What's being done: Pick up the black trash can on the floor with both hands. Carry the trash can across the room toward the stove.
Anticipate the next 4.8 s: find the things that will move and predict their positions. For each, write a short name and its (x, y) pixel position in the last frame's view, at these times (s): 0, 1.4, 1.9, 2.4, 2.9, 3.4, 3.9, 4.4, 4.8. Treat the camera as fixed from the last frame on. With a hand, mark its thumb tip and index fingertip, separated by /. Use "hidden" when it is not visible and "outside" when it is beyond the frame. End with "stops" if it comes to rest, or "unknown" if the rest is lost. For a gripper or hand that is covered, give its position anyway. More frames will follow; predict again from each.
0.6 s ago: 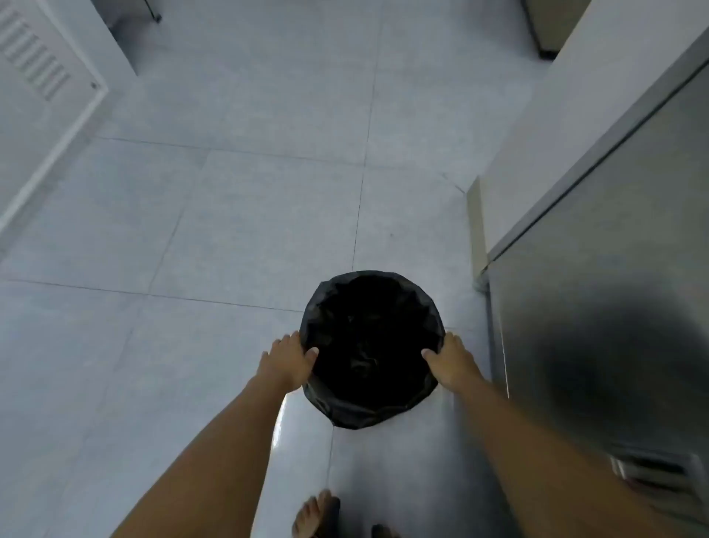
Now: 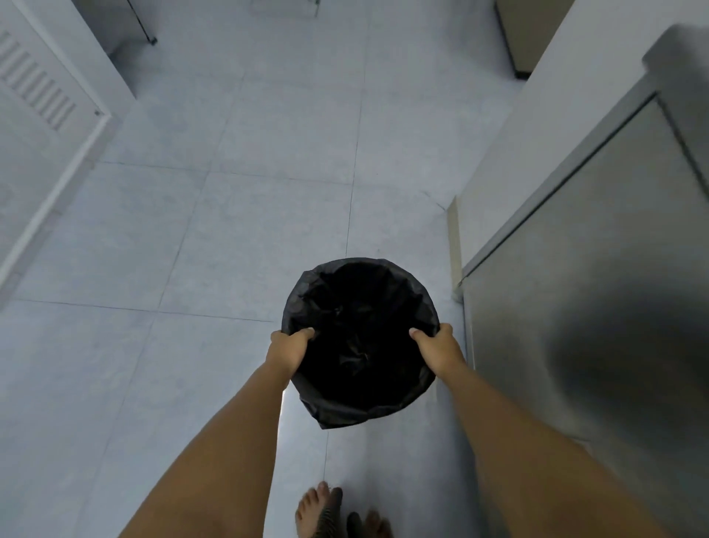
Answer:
black trash can with bag liner: (360, 342) (386, 69) outside outside outside outside outside outside outside
left hand: (311, 328)/(291, 335) outside/(237, 4) outside outside outside outside outside outside outside
right hand: (413, 328)/(431, 331) outside/(520, 53) outside outside outside outside outside outside outside

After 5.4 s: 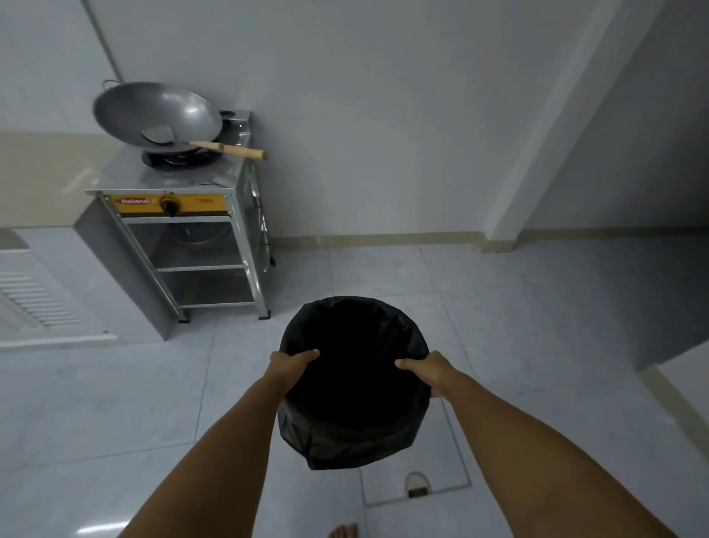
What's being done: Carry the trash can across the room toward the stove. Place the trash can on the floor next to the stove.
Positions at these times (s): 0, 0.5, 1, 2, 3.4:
black trash can with bag liner: (354, 379) (350, 282) (332, 240) (315, 277) (310, 244)
left hand: (320, 348)/(291, 354) (323, 261)/(301, 275) (312, 228)/(298, 242) (299, 280)/(292, 284) (298, 245)/(284, 248)
right hand: (391, 363)/(407, 361) (375, 267)/(391, 273) (353, 227)/(370, 233) (333, 267)/(343, 269) (328, 241)/(338, 236)

